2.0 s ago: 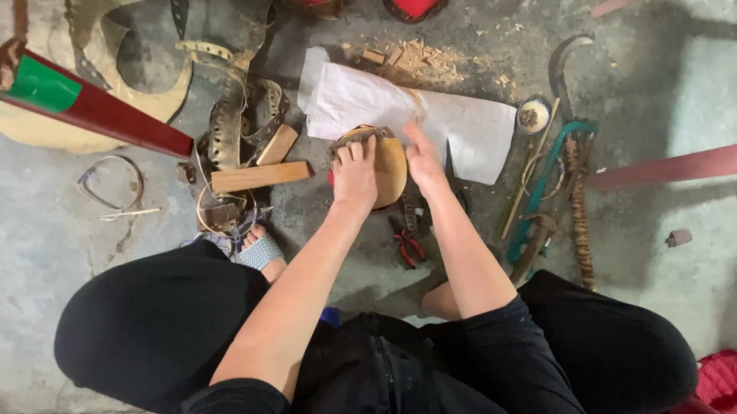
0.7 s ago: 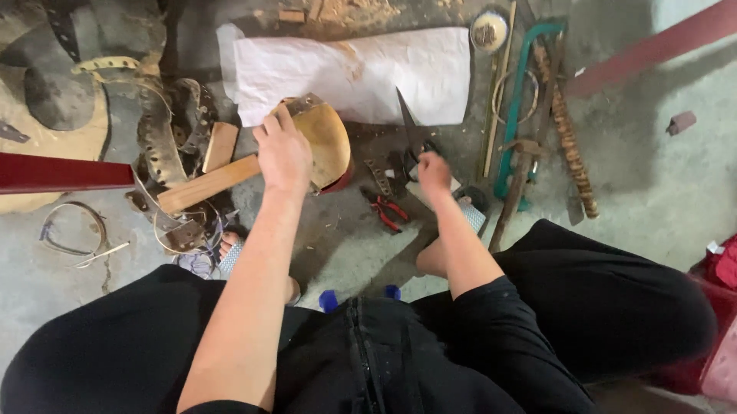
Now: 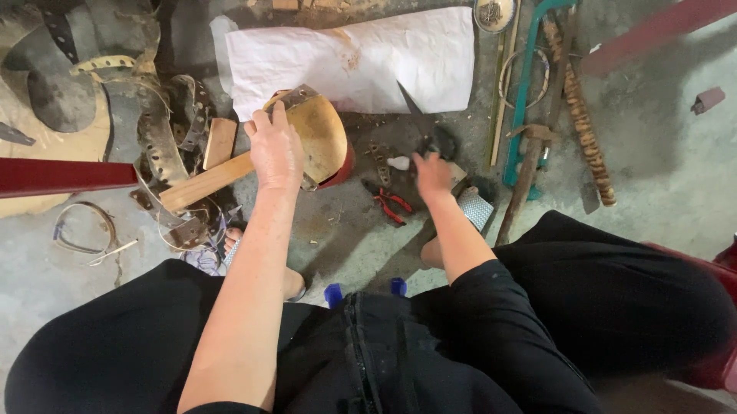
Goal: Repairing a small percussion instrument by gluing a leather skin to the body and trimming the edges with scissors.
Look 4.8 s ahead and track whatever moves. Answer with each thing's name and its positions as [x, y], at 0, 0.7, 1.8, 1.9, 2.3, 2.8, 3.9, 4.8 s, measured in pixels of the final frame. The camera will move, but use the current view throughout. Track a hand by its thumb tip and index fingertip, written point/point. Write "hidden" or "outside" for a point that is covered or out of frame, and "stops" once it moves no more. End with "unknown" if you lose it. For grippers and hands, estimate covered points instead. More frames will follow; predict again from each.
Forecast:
small white glue bottle: [400, 163] [395, 169] [344, 91] [340, 89] [327, 82] [305, 74] [296, 72] [308, 77]
left hand: [291, 131]/[278, 106] [288, 130]/[277, 101] [295, 118]/[278, 110] [293, 118]/[278, 111] [278, 130]/[267, 96] [287, 113]/[278, 100] [279, 118]/[268, 100] [282, 119]/[269, 98]
right hand: [421, 169]/[417, 156] [401, 175]/[403, 169] [350, 89]/[347, 79] [348, 86]/[345, 76] [336, 81]/[329, 69] [309, 71]/[305, 60] [299, 70]/[294, 69] [313, 74]/[304, 69]

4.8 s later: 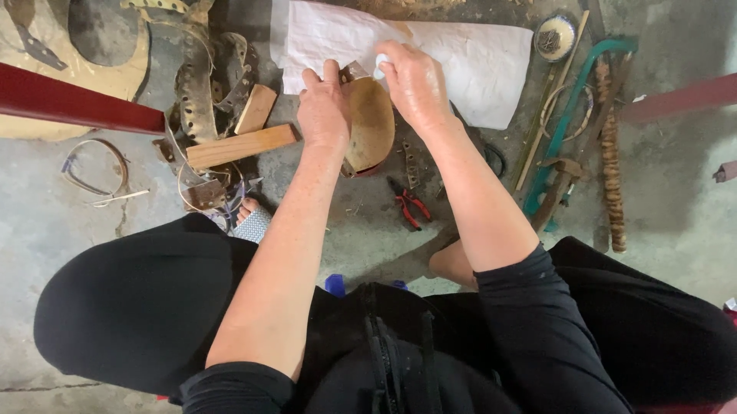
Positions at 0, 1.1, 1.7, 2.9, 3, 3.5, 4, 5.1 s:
small white glue bottle: [381, 64] [366, 57] [375, 62] [371, 64] [377, 72] [416, 72] [382, 60] [357, 66]
left hand: [336, 101]/[329, 76] [337, 99]/[331, 80] [327, 109]/[330, 78] [335, 106]/[333, 82] [337, 106]/[334, 81] [331, 112]/[336, 81] [335, 116]/[343, 83] [350, 127]/[357, 90]
right hand: [387, 62]/[379, 55] [366, 55]/[365, 56] [376, 56]/[370, 56] [372, 58]/[368, 59] [381, 65]/[377, 63] [432, 61]/[428, 57] [383, 57]/[390, 55] [359, 65]/[359, 57]

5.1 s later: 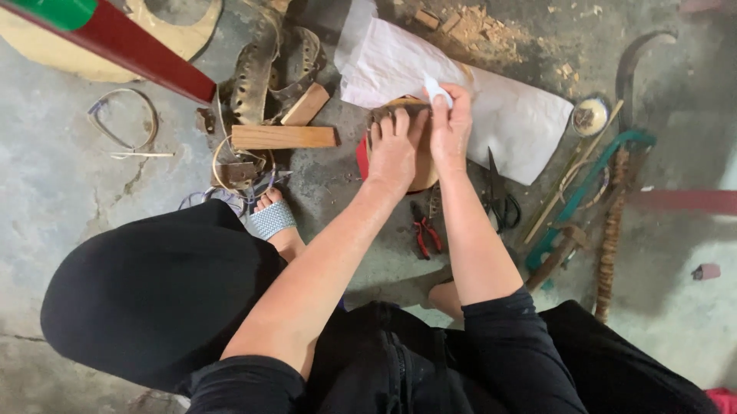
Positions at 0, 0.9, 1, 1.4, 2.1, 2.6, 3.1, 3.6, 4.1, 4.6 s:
small white glue bottle: [436, 93] [431, 91] [437, 88] [459, 27] [576, 79] [587, 110] [641, 90] [627, 114] [622, 123] [657, 115]
left hand: [405, 145]/[424, 114] [434, 151]/[427, 113] [439, 152]/[428, 114] [440, 147]/[440, 110] [437, 143]/[435, 109] [434, 142]/[435, 108] [432, 144]/[424, 106] [495, 106]/[490, 61] [514, 105]/[510, 110] [505, 127]/[487, 156]
right hand: [440, 93]/[440, 86] [434, 94]/[433, 85] [442, 89]/[440, 80] [471, 33]/[459, 14] [588, 79]/[583, 60] [595, 108]/[584, 101] [654, 94]/[644, 77] [639, 119]/[632, 99] [639, 122]/[628, 108] [693, 105]/[663, 98]

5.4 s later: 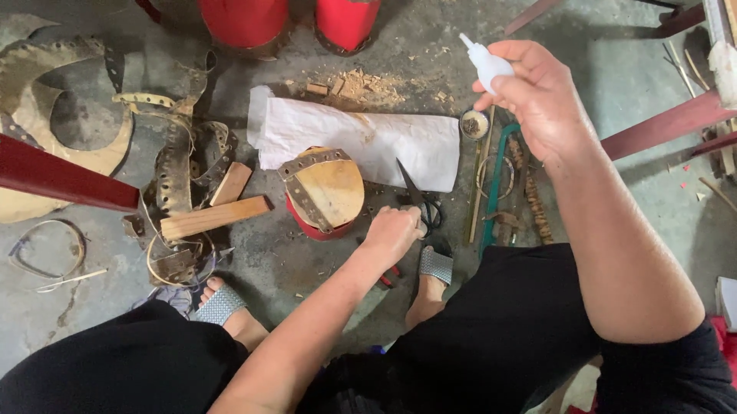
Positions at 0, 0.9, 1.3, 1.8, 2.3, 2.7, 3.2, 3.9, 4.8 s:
small white glue bottle: [488, 66] [479, 76] [486, 83] [543, 79] [545, 120] [547, 146] [546, 159] [532, 154] [392, 145]
left hand: [420, 235]/[411, 230] [395, 252]/[399, 257] [418, 262]/[431, 253] [455, 255]/[449, 253] [437, 204]/[443, 204] [324, 127]/[326, 114] [351, 181]/[326, 148] [352, 184]/[336, 155] [355, 185]/[334, 151]
right hand: [493, 84]/[488, 56] [499, 88]/[493, 75] [499, 89]/[500, 82] [553, 87]/[553, 81] unknown

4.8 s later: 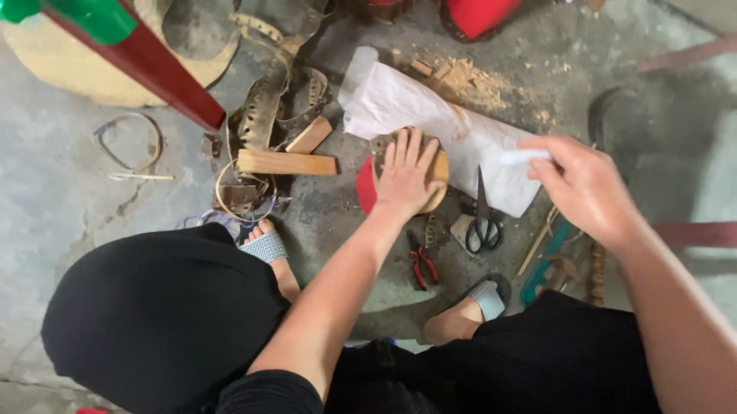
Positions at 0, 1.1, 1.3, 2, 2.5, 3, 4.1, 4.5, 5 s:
small white glue bottle: [522, 156] hidden hidden [344, 124] [349, 124] [353, 127] [388, 98] [532, 154] [442, 252]
right hand: [535, 160]/[522, 148] [376, 117]/[374, 118] [374, 118]/[374, 122] [368, 125]/[361, 132] [366, 125]/[356, 129] [368, 129]/[359, 130] [402, 99]/[392, 95] [534, 155]/[538, 148] [448, 251]/[449, 247]

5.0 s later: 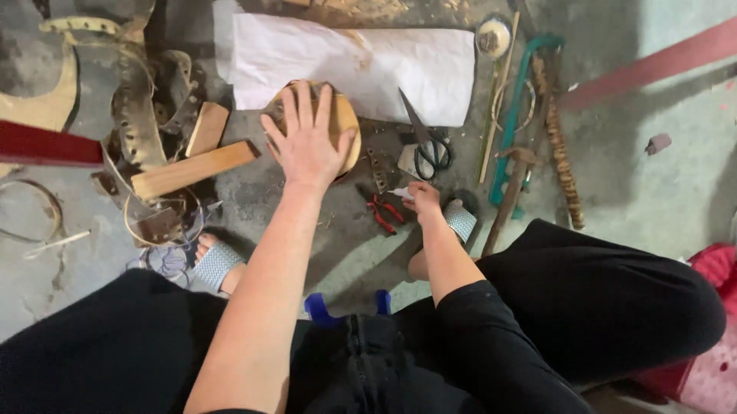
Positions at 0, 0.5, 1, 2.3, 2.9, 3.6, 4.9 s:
claw hammer with wooden handle: [507, 200] [507, 200] [516, 192] [363, 85] [376, 75] [371, 98] [368, 105]
right hand: [410, 189]/[411, 184] [430, 178]/[433, 176] [505, 186]/[530, 183] [357, 90]/[373, 71] [363, 89]/[379, 70] [359, 105]/[374, 89] [357, 106]/[372, 94]

